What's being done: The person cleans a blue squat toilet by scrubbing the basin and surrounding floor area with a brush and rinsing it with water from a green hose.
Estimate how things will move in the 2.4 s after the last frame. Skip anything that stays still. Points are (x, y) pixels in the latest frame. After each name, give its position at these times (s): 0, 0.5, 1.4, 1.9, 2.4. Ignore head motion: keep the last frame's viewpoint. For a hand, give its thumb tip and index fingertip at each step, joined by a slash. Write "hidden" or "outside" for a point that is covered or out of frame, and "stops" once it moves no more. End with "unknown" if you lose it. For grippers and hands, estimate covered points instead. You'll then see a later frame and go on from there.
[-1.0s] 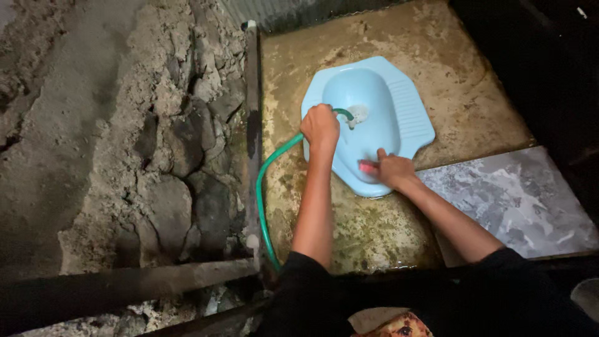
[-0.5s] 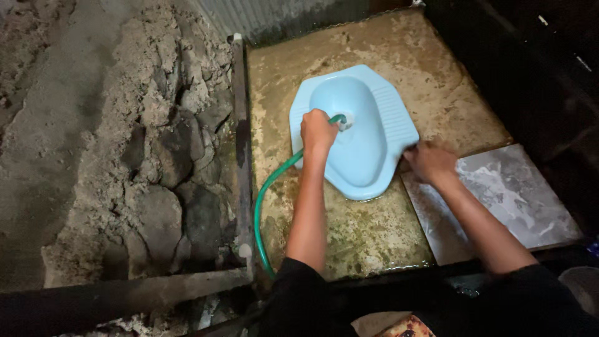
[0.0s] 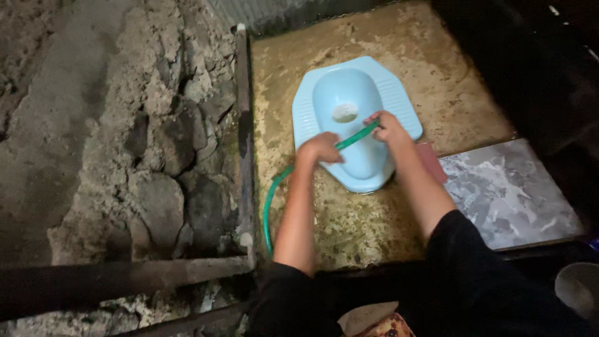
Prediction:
green hose: (288, 171) (381, 91) (332, 101) (367, 169) (361, 160)
left hand: (340, 162)/(335, 153) (355, 100)/(356, 85) (310, 119)/(307, 120) (313, 106)/(319, 97) (379, 124)/(386, 134)
right hand: (372, 111)/(370, 112) (388, 118)/(387, 122) (382, 118)/(376, 123) (350, 106)/(350, 92) (408, 82)/(418, 65)

